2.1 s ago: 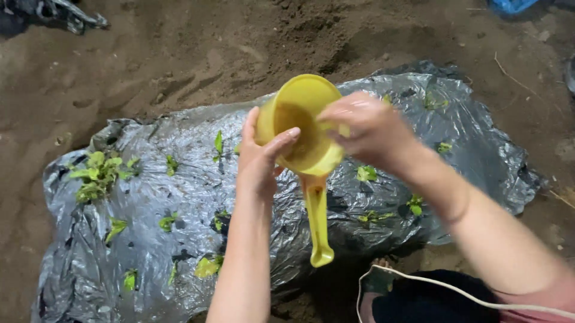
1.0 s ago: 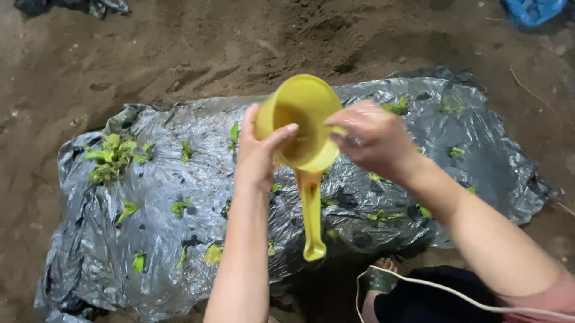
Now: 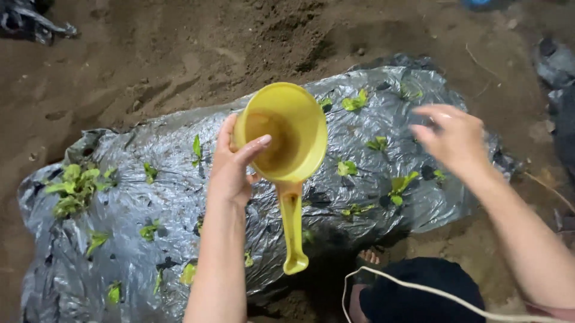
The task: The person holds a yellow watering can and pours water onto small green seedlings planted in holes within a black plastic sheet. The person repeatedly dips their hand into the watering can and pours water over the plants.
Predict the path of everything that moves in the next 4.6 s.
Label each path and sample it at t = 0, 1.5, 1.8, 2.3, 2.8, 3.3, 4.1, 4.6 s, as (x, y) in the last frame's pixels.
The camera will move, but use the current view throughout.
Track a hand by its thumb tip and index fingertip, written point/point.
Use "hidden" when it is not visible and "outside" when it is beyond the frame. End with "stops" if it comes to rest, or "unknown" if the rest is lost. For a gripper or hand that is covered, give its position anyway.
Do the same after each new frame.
yellow plastic water dipper: (282, 145) (252, 147) (189, 144) (196, 148) (231, 147) (212, 107) (330, 112) (331, 135)
left hand: (272, 141)/(240, 112) (230, 136)/(195, 117) (162, 145)/(133, 127) (173, 143)/(138, 132) (212, 136)/(183, 121) (191, 92)/(160, 74) (320, 98)/(308, 82) (324, 129)/(293, 108)
right hand: (412, 131)/(412, 115) (231, 156)/(241, 152) (246, 173)/(244, 184) (271, 173)/(261, 168) (232, 117)/(225, 115) (331, 66)/(331, 56) (413, 91)/(407, 83) (364, 140)/(357, 139)

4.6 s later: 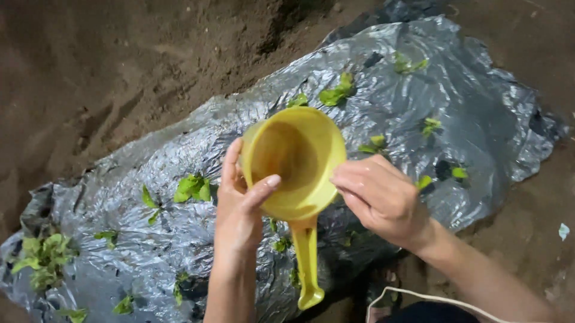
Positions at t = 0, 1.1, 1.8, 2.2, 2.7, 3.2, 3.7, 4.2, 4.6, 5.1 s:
yellow plastic water dipper: (295, 176) outside hidden hidden hidden hidden hidden hidden hidden hidden
right hand: (339, 184)/(329, 185) outside unknown

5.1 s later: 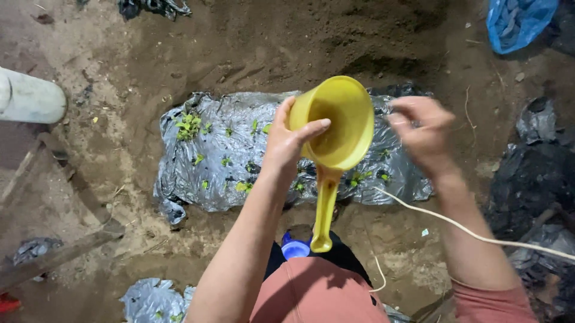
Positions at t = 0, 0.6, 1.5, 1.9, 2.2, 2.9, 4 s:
yellow plastic water dipper: (333, 136) (297, 147) (259, 159) (220, 135) (239, 142) (287, 136) (299, 162)
left hand: (332, 124)/(296, 97) (292, 134)/(259, 110) (247, 147)/(221, 129) (202, 127)/(180, 109) (225, 128)/(198, 108) (274, 126)/(242, 107) (282, 150)/(258, 131)
right hand: (390, 119)/(387, 109) (311, 126)/(305, 120) (264, 150)/(266, 148) (300, 83)/(294, 70) (262, 117)/(252, 111) (401, 85)/(402, 69) (335, 120)/(328, 110)

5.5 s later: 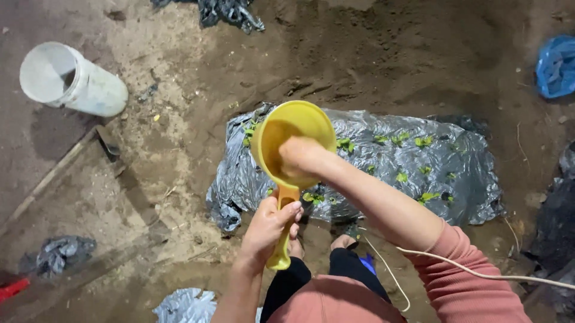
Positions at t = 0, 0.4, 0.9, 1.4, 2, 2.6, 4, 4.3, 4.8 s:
yellow plastic water dipper: (291, 158) (274, 146) (241, 143) (268, 155) (240, 130) (289, 124) (247, 138) (254, 138) (287, 152)
left hand: (301, 202)/(302, 202) (287, 188)/(287, 201) (260, 183)/(259, 191) (283, 196)/(281, 208) (260, 178)/(258, 188) (299, 177)/(296, 180) (269, 189)/(269, 200) (273, 189)/(274, 197) (296, 198)/(293, 212)
right hand: (292, 164)/(294, 164) (264, 150)/(272, 152) (304, 94)/(299, 92) (272, 156)/(275, 160) (316, 66)/(314, 72) (268, 121)/(270, 120) (305, 96)/(292, 82) (297, 114)/(288, 113) (272, 159)/(280, 154)

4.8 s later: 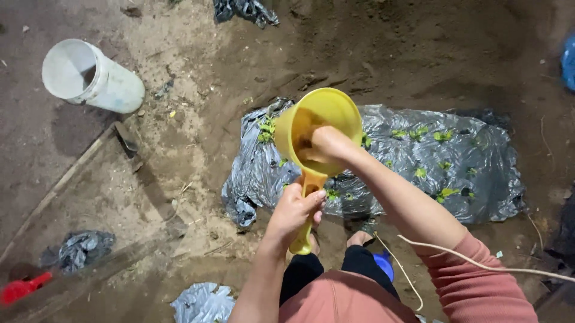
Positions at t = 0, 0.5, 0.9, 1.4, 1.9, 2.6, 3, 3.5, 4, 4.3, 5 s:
yellow plastic water dipper: (317, 144) (298, 138) (302, 146) (262, 152) (231, 158) (352, 156) (384, 138) (435, 137) (431, 141) (436, 144) (534, 134)
left hand: (327, 191)/(325, 204) (308, 185)/(306, 193) (308, 198)/(308, 196) (281, 202)/(280, 214) (249, 205)/(250, 210) (350, 208)/(349, 200) (388, 191)/(383, 183) (438, 189)/(434, 185) (436, 190)/(429, 183) (440, 191)/(435, 185) (531, 189)/(522, 185)
right hand: (298, 152)/(305, 148) (406, 92)/(398, 77) (291, 146)/(294, 140) (266, 164)/(267, 151) (329, 119)/(321, 111) (322, 160)/(323, 158) (452, 110)/(451, 98) (417, 128)/(414, 128) (523, 134)/(522, 121) (525, 138)/(528, 124) (536, 131)/(533, 123)

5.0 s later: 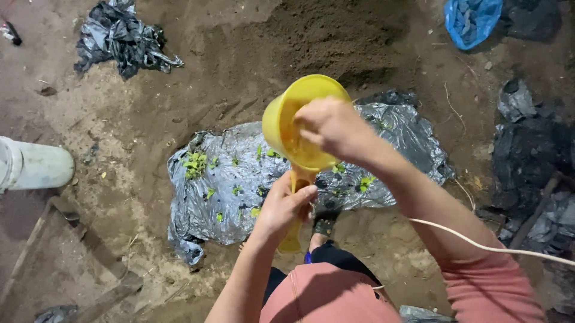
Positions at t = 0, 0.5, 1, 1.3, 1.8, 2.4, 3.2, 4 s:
yellow plastic water dipper: (305, 136) (305, 147) (352, 143) (332, 143) (322, 134) (295, 128) (219, 133) (207, 137)
left hand: (316, 187)/(312, 184) (311, 193)/(308, 189) (349, 195)/(347, 189) (334, 193)/(330, 187) (333, 176)/(331, 174) (317, 159)/(324, 178) (196, 141)/(198, 142) (221, 133)/(227, 128)
right hand: (299, 135)/(298, 128) (399, 98)/(399, 81) (334, 143)/(336, 144) (415, 85)/(416, 65) (333, 174)/(324, 181) (300, 206)/(302, 197) (260, 213)/(268, 206) (234, 215)/(240, 207)

